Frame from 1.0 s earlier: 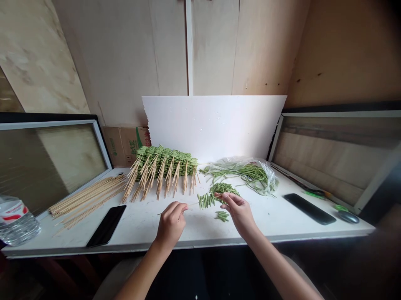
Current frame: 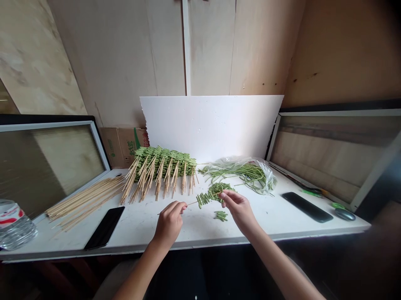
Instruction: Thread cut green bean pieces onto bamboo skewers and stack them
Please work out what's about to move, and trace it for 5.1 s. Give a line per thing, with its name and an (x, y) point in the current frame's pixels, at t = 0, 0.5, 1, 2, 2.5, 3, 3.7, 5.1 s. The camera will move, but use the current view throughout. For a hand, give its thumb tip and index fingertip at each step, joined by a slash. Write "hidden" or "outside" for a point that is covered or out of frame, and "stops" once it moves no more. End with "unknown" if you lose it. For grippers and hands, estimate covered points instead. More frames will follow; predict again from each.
right hand: (222, 195)/(220, 192) (220, 196)/(220, 195) (218, 197)/(217, 196) (218, 198)/(216, 194) (224, 192)/(219, 191) (223, 193)/(219, 193) (221, 195)/(216, 195) (221, 210)/(219, 210)

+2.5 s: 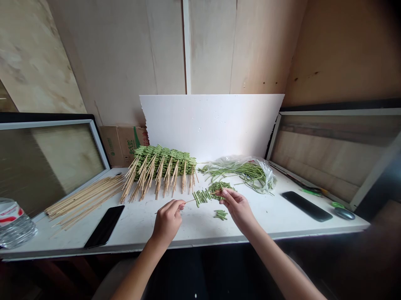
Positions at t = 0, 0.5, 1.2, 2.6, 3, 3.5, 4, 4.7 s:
cut green bean piece: hidden hidden hidden (219, 209) (222, 196) (219, 195) stops
right hand: (224, 191)/(219, 190) (223, 192)/(218, 192) (221, 194)/(216, 194) (221, 209)/(219, 209) (222, 194)/(219, 195) (226, 190)/(221, 191) (225, 191)/(221, 191) (222, 194)/(218, 194)

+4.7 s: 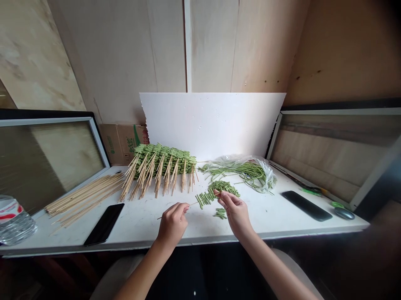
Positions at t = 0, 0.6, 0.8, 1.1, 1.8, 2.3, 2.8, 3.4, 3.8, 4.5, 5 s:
cut green bean piece: hidden hidden hidden hidden (222, 200) (220, 200) (219, 193) (219, 194) stops
left hand: (177, 213)/(190, 209) (179, 211)/(190, 209) (180, 212)/(191, 211) (178, 213)/(190, 211) (180, 205)/(186, 207) (181, 207)/(188, 209) (182, 208)/(189, 208) (182, 209)/(190, 209) (178, 212)/(190, 210) (176, 213)/(189, 209) (176, 215)/(189, 210)
right hand: (222, 192)/(219, 192) (222, 194)/(219, 193) (221, 195)/(219, 195) (220, 196)/(217, 195) (221, 202)/(218, 200) (219, 201)/(219, 200) (225, 190)/(220, 191) (225, 191)/(221, 191) (223, 193)/(221, 192) (222, 193)/(219, 193) (220, 194)/(218, 194)

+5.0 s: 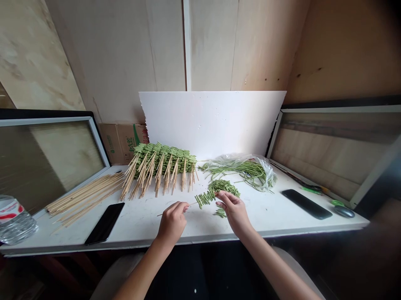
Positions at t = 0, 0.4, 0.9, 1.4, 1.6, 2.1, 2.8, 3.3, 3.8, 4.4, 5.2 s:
cut green bean piece: hidden hidden hidden (223, 206) (222, 208) (223, 195) (219, 193) (219, 192) (219, 193) (217, 194) (217, 196)
right hand: (220, 193)/(218, 193) (220, 195)/(218, 194) (218, 197)/(216, 197) (222, 204)/(221, 204) (221, 207)/(222, 209) (223, 193)/(222, 196) (225, 190)/(221, 191) (225, 190)/(220, 191) (223, 190)/(219, 191) (220, 193)/(218, 192) (221, 194)/(219, 193)

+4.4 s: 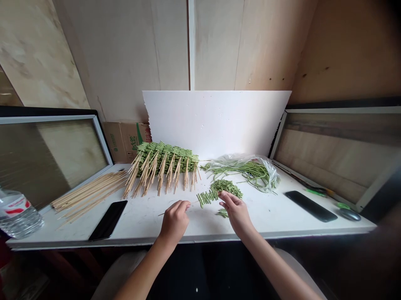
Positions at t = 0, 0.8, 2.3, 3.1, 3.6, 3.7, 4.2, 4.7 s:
cut green bean piece: hidden hidden hidden (226, 210) (225, 193) (227, 192) (224, 193) (224, 194)
right hand: (223, 193)/(220, 192) (223, 194)/(222, 193) (221, 197)/(219, 197) (228, 210)/(227, 210) (226, 193)/(223, 194) (228, 190)/(225, 192) stops

